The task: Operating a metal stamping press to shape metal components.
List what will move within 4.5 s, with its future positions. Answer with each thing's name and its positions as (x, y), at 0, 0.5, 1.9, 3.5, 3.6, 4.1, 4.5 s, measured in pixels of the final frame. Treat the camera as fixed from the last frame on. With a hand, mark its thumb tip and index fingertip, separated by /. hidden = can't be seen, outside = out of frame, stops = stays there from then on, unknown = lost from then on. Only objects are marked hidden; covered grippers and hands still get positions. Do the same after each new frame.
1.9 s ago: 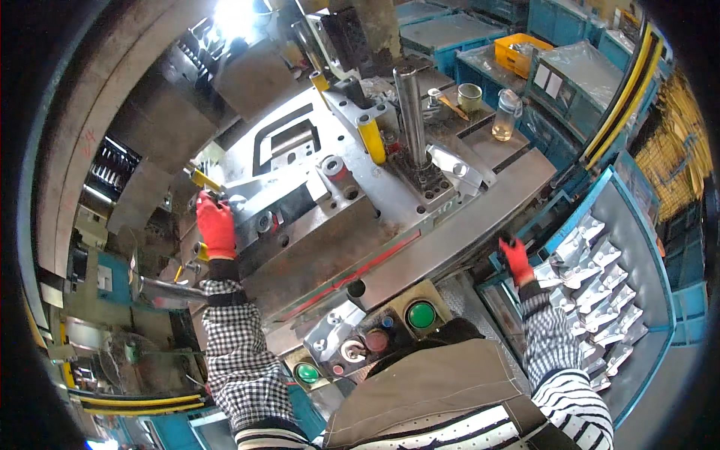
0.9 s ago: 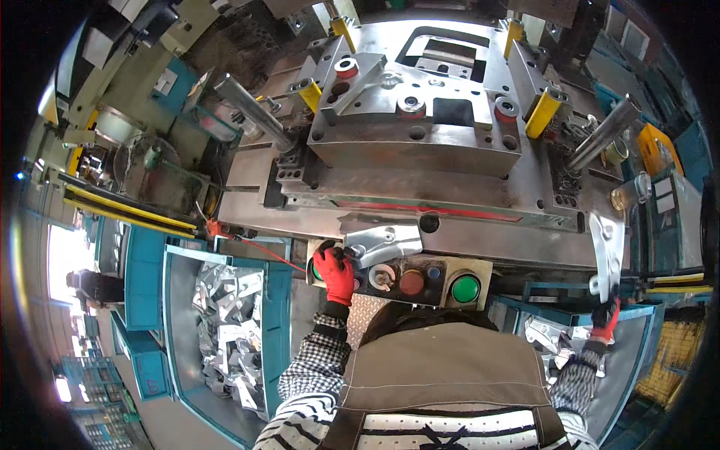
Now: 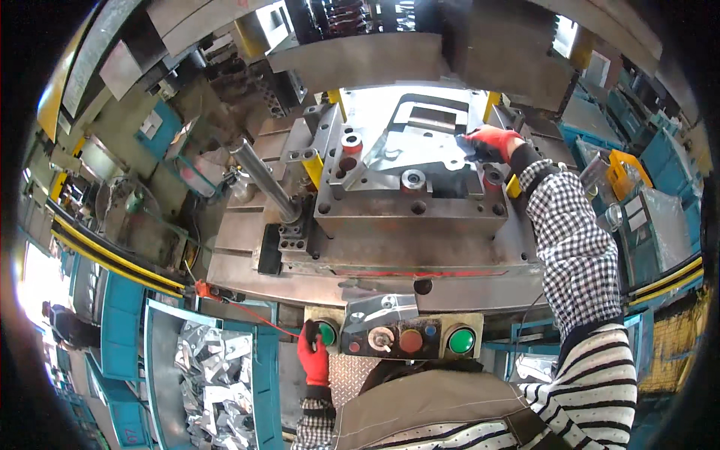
stamped silver metal bracket: (419, 150) (429, 153) hidden (408, 156) (375, 224) (386, 305) (384, 303)
left hand: (319, 336)/(308, 323) (302, 334)/(291, 323) (319, 330)/(309, 321) (353, 144)/(354, 126) (295, 221)/(299, 198) (353, 315)/(342, 304) (350, 313)/(343, 297)
right hand: (461, 149)/(467, 147) (454, 150)/(469, 137) (457, 342)/(481, 327) (512, 350)/(510, 351) (510, 338)/(513, 340) (510, 329)/(511, 328) (516, 347)/(513, 348)

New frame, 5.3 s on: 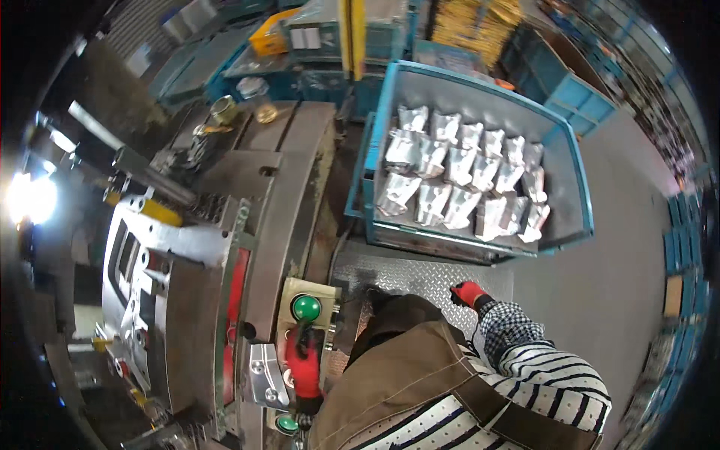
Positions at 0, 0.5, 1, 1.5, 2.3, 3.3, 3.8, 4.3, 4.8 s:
left hand: (313, 340)/(302, 325) (389, 321)/(385, 303) unknown
right hand: (450, 291)/(455, 296) (478, 371)/(479, 371) (501, 339)/(498, 337) (510, 312)/(506, 314) (451, 203)/(453, 207) (408, 163)/(412, 166) (410, 161)/(414, 165) (408, 171)/(413, 175) (410, 168)/(412, 171)

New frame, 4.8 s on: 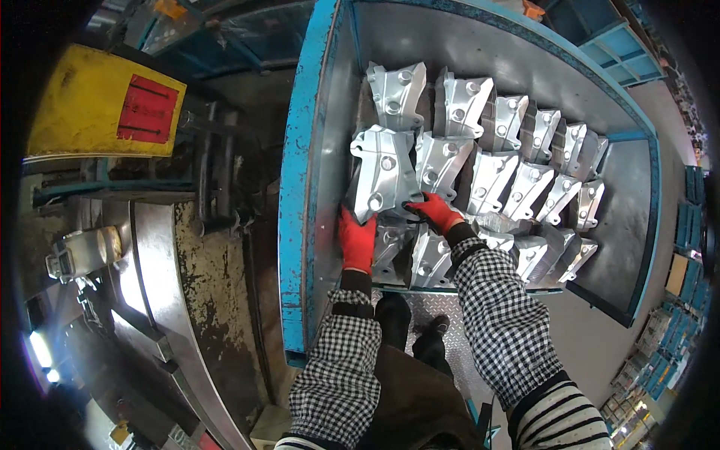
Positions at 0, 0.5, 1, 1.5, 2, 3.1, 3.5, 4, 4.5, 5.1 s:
stack of silver metal brackets: (382, 171) (386, 173) (375, 174) (383, 193) (378, 185) (376, 184) (404, 212) (438, 246) (441, 404) (158, 366)
left hand: (374, 214)/(340, 203) (390, 220)/(349, 210) (395, 222)/(355, 211) (401, 221)/(355, 212) (402, 229)/(361, 213) (388, 226)/(369, 208) (417, 225)/(433, 216) (433, 240)/(437, 235) (421, 421)/(422, 397) (176, 384)/(173, 372)
right hand: (406, 203)/(410, 197) (408, 196)/(414, 192) (362, 175)/(384, 134) (366, 160)/(371, 135) (381, 162)/(386, 137) (391, 162)/(391, 154) (426, 186)/(427, 179) (472, 286)/(471, 254) (484, 372)/(474, 352) (144, 378)/(150, 371)

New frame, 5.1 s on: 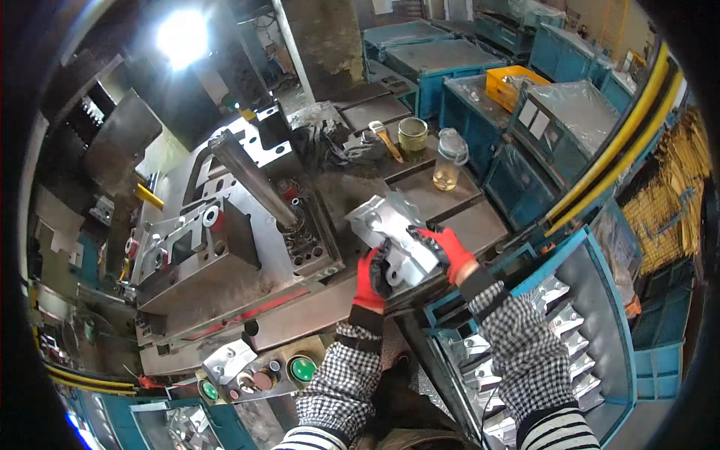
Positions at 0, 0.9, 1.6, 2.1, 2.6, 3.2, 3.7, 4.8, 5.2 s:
stack of silver metal brackets: (394, 236) (366, 212) (374, 221) (378, 218) (371, 209) stops
left hand: (386, 256)/(389, 250) (370, 256)/(381, 250) (382, 264)/(392, 264) (378, 255)/(402, 254) (492, 331)/(491, 323) (511, 310)/(502, 294) (511, 317)/(504, 296) (512, 317)/(510, 297) (510, 313)/(511, 321)
right hand: (418, 233)/(412, 235) (371, 222)/(389, 214) (399, 254)/(412, 236) (474, 345)/(476, 337) (506, 369)/(507, 369) (511, 331)/(512, 334) (504, 335)/(504, 339) (529, 302)/(532, 288) (529, 302)/(533, 294)

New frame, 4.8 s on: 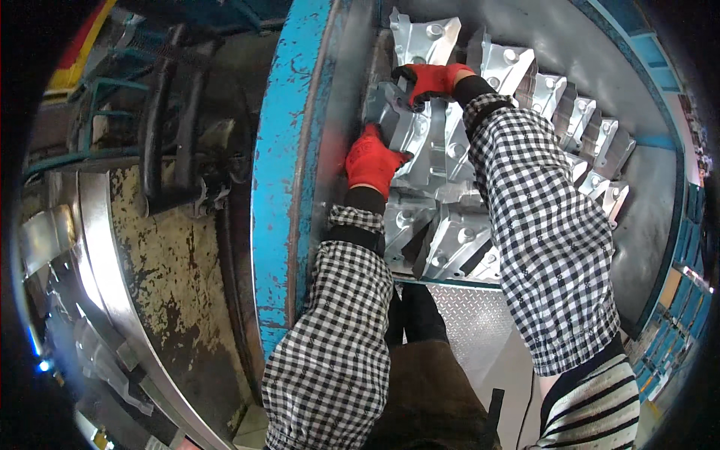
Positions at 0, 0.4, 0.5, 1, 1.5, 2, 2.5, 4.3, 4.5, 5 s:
stack of silver metal brackets: (407, 129) (406, 133) (400, 133) (424, 137) (428, 191) (446, 234) (471, 409) (105, 416) (96, 408) (98, 412)
left hand: (407, 156)/(373, 127) (389, 169)/(410, 166) (374, 159)/(406, 154) (376, 137)/(403, 127) (408, 177)/(412, 171) (430, 232)/(418, 206) (446, 385)/(442, 359) (154, 398)/(143, 374) (139, 400)/(130, 376) (157, 395)/(145, 372)
right hand: (412, 104)/(397, 77) (411, 105)/(409, 83) (414, 105)/(412, 80) (452, 121)/(455, 87) (464, 232)/(477, 196) (501, 217)/(481, 201) (496, 335)/(470, 335) (107, 363)/(83, 324) (89, 345)/(75, 301) (94, 353)/(80, 310)

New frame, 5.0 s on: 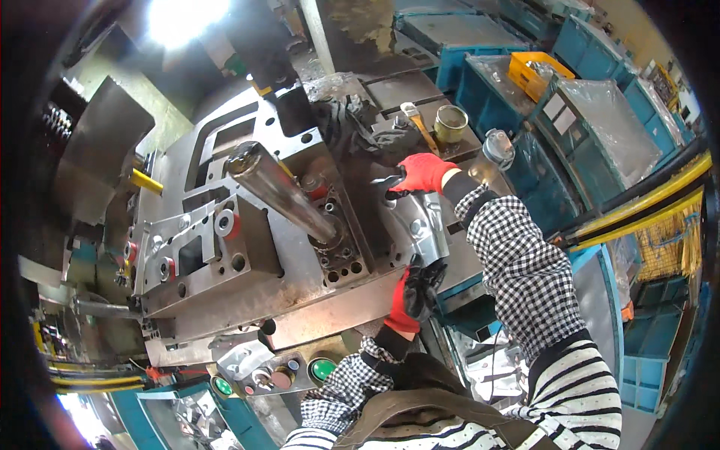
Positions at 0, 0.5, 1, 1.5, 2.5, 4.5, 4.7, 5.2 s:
stamped silver metal bracket: (531, 330) (531, 330) (531, 330) (531, 330) (531, 330) (539, 345) (489, 372) (318, 390)
left hand: (409, 267)/(425, 256) (417, 271)/(426, 259) (409, 267)/(429, 259) (408, 259)/(436, 259) (474, 384)/(491, 369) (386, 401)/(388, 386) (398, 394)/(404, 378) (292, 422)/(291, 402)
right hand: (390, 190)/(402, 166) (415, 172)/(413, 153) (408, 197)/(432, 183) (452, 192)/(438, 186) (489, 374)/(504, 358) (544, 358)/(543, 354) (516, 387)/(510, 385) (370, 399)/(357, 389)

